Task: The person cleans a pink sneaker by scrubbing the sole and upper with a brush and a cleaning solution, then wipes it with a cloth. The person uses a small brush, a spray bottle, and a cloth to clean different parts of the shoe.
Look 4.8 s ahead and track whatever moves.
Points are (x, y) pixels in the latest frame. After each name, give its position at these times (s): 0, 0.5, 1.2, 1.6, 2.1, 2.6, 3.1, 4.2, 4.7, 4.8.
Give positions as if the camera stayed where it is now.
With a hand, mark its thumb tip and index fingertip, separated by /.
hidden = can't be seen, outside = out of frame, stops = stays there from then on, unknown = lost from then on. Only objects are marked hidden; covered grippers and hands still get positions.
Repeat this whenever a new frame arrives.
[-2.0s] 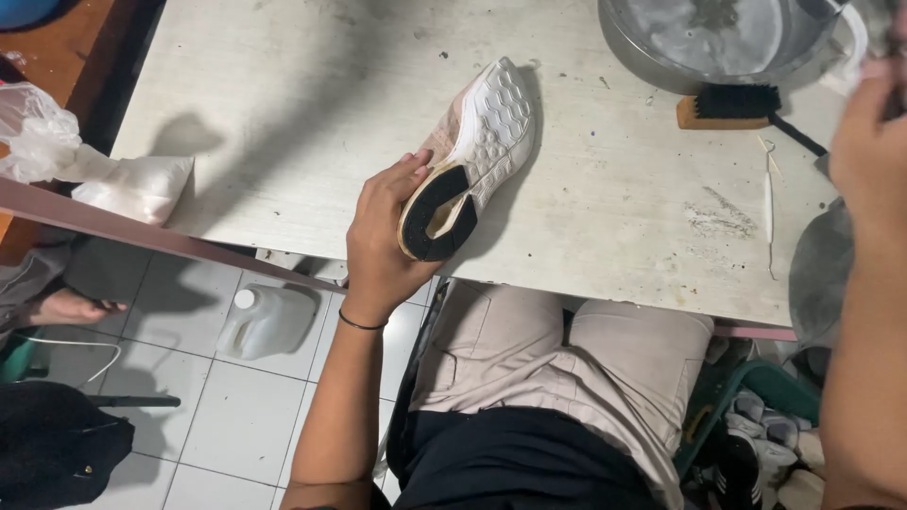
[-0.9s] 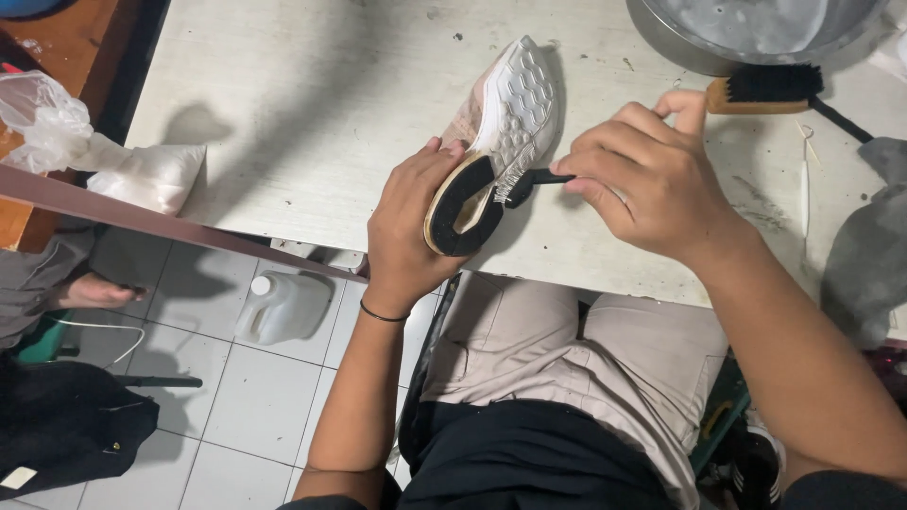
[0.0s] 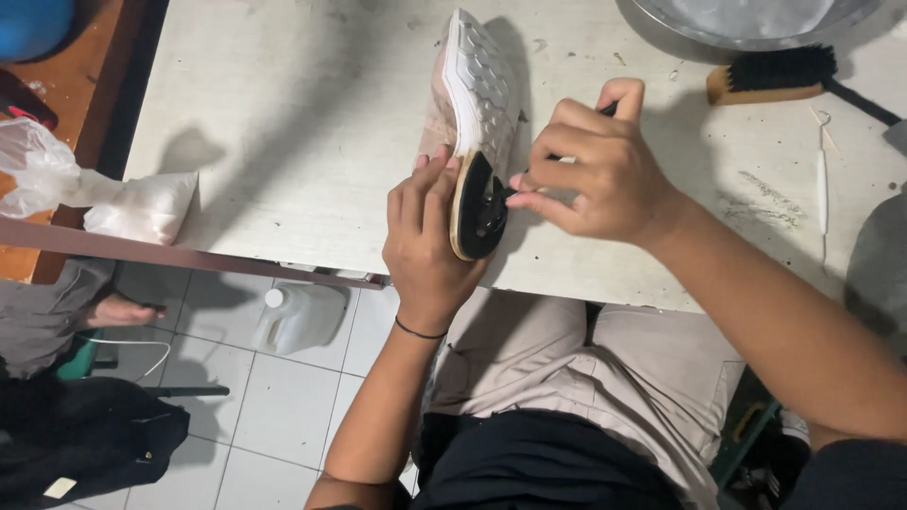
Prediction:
small black brush: (546, 163) (544, 153) (536, 146) (537, 144) (540, 131) (534, 162) (556, 156) (539, 166) (574, 114) (562, 143)
left hand: (488, 196)/(455, 157) (490, 202)/(450, 157) (495, 211)/(444, 158) (489, 206)/(439, 159) (498, 202)/(449, 154) (504, 204)/(457, 159) (493, 194)/(463, 160) (521, 206)/(464, 158) stops
right hand: (499, 179)/(542, 179) (494, 187)/(529, 181) (488, 179)/(520, 172) (489, 166)/(526, 163) (490, 178)/(521, 177) (497, 188)/(526, 179) (504, 169)/(550, 172) (507, 181)/(536, 173) (532, 136)/(564, 135) (523, 164)/(554, 160)

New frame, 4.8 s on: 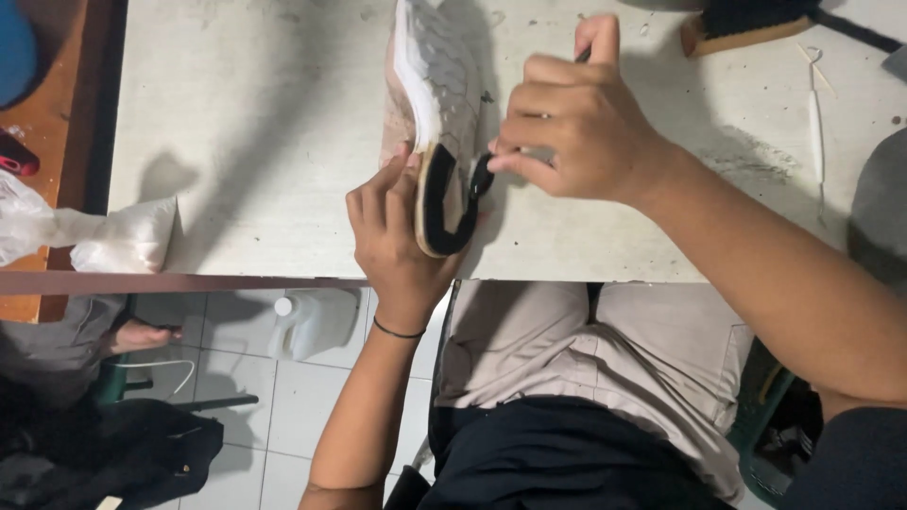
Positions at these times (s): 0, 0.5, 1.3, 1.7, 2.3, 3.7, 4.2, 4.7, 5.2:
pink sneaker with white and black sole: (435, 127) (442, 129) (443, 118) (447, 130) (451, 141) (436, 132) (429, 132) (433, 136) (422, 129)
small black brush: (522, 127) (507, 160) (499, 134) (500, 140) (526, 126) (511, 138) (500, 151) (503, 142) (494, 132)
left hand: (480, 200)/(413, 158) (480, 197)/(422, 161) (477, 197)/(412, 155) (480, 210)/(408, 158) (464, 219)/(405, 155) (465, 205)/(408, 152) (463, 207)/(401, 157) (477, 198)/(408, 156) (465, 191)/(396, 153)
right hand: (484, 154)/(516, 146) (467, 178)/(504, 164) (451, 180)/(485, 171) (447, 182)/(480, 163) (484, 147)/(503, 135) (464, 161)/(488, 149) (457, 183)/(482, 164) (456, 165)/(484, 161) (447, 162)/(479, 154)

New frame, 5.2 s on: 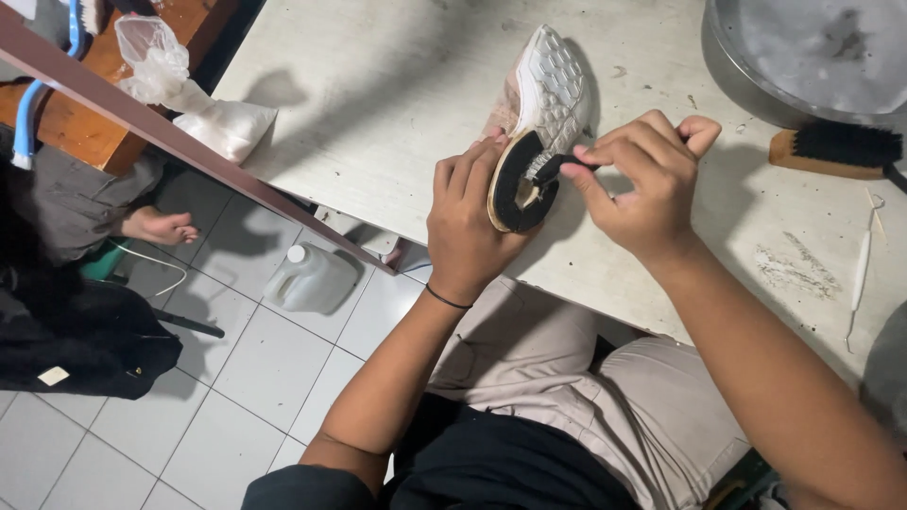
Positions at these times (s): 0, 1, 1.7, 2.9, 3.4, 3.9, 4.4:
small black brush: (602, 156) (592, 173) (602, 162) (628, 154) (619, 156) (613, 162) (609, 168)
left hand: (551, 197)/(506, 142) (555, 208)/(515, 144) (555, 205)/(513, 146) (544, 197)/(517, 145) (545, 197)/(522, 154) stops
right hand: (551, 165)/(579, 170) (555, 175)/(576, 180) (556, 168)/(583, 168) (579, 167)/(621, 167) (559, 173)/(603, 171) (560, 178)/(603, 177) (553, 183)/(595, 186)

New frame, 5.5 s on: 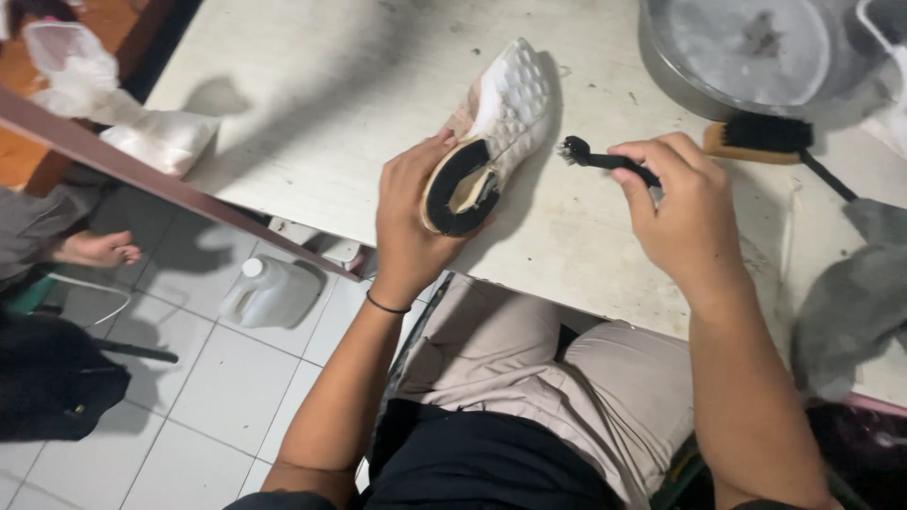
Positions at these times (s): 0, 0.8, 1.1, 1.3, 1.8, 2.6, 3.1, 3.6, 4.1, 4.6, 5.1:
pink sneaker with white and black sole: (488, 137) (506, 141) (507, 138) (512, 140) (510, 140) (500, 145) (493, 121) (505, 121) (507, 128) stops
small black brush: (616, 163) (763, 59) (846, 37) (828, 136) (795, 154) stops
gray cloth: (850, 305) (850, 305) (850, 305) (850, 305) (850, 305) (591, 222) (493, 190) (501, 191) (499, 208) (500, 211) (506, 213)
left hand: (503, 214)/(456, 147) (497, 204)/(478, 153) (494, 201)/(479, 152) (501, 204)/(484, 153) (505, 208)/(485, 153) (501, 214)/(470, 154) (499, 211)/(468, 157) (503, 208)/(477, 157) stops
right hand: (618, 167)/(615, 154) (758, 62)/(764, 60) (843, 59)/(838, 45) (822, 146)/(836, 124) (778, 155)/(826, 125) unknown

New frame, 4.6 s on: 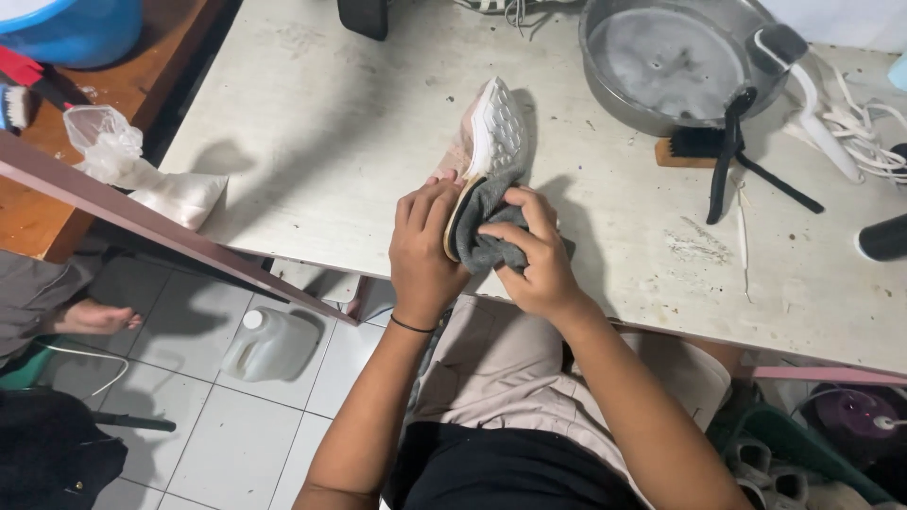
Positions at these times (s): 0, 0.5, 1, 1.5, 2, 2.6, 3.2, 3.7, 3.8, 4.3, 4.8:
pink sneaker with white and black sole: (485, 163) (485, 160) (480, 179) (478, 183) (490, 190) (492, 199) (498, 199) (495, 194) (497, 196) (489, 180) (475, 178)
gray cloth: (489, 227) (495, 227) (535, 212) (503, 235) (493, 206) (508, 208) (542, 231) (514, 211) (527, 252) (493, 259) (548, 265)
left hand: (496, 223)/(463, 185) (496, 230)/(464, 186) (476, 244)/(441, 183) (491, 242)/(457, 185) (491, 254)/(464, 192) (481, 261)/(470, 196) (485, 259)/(476, 195) (490, 256)/(473, 194) (489, 256)/(475, 194) (501, 235)/(470, 191) (481, 241)/(443, 190)
right hand: (497, 246)/(480, 231) (506, 244)/(485, 236) (557, 251)/(553, 207) (515, 245)/(502, 240) (471, 252)/(466, 226) (490, 244)/(479, 231) (536, 226)/(524, 200) (497, 253)/(494, 225) (505, 239)/(523, 199) (466, 245)/(470, 241) (561, 240)/(575, 226)

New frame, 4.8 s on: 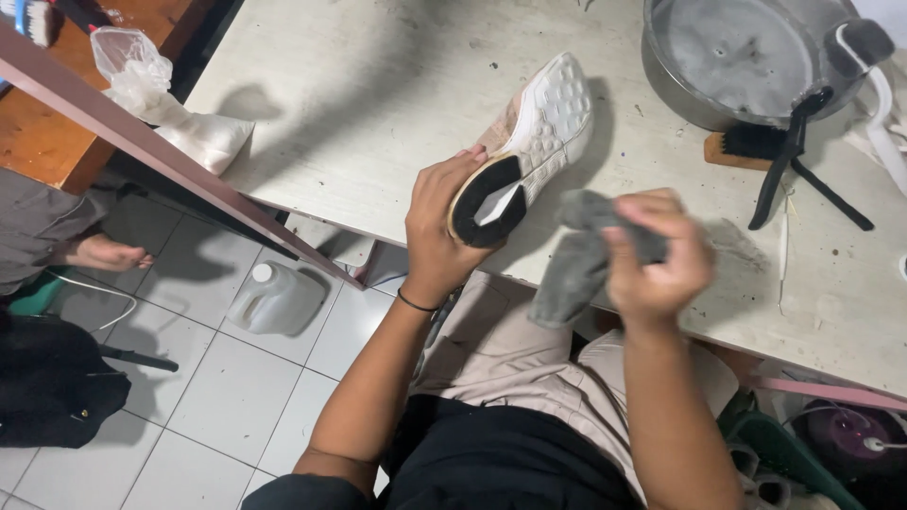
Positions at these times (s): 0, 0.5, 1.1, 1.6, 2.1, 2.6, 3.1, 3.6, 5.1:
pink sneaker with white and black sole: (520, 153) (542, 154) (548, 176) (555, 177) (546, 175) (546, 178) (536, 191) (542, 196) (578, 199)
small black brush: (784, 156) (784, 156) (784, 156) (792, 146) (762, 174) (662, 173) (739, 143) (727, 145) (849, 51)
gray cloth: (588, 255) (848, 329) (845, 284) (858, 300) stops
left hand: (517, 222)/(485, 163) (490, 250)/(453, 177) (523, 240)/(504, 172) (530, 239)/(494, 174) (514, 225)/(506, 165) (516, 229)/(506, 173) (475, 212)/(491, 138) (489, 209)/(494, 136) (540, 230)/(527, 166)
right hand: (605, 230)/(620, 217) (901, 283)/(884, 299) (867, 263)/(893, 246) (759, 178)/(816, 151) (758, 188)/(770, 166) (660, 165)/(663, 171) (722, 145)/(734, 132) (707, 141)/(720, 131) (842, 71)/(852, 67)

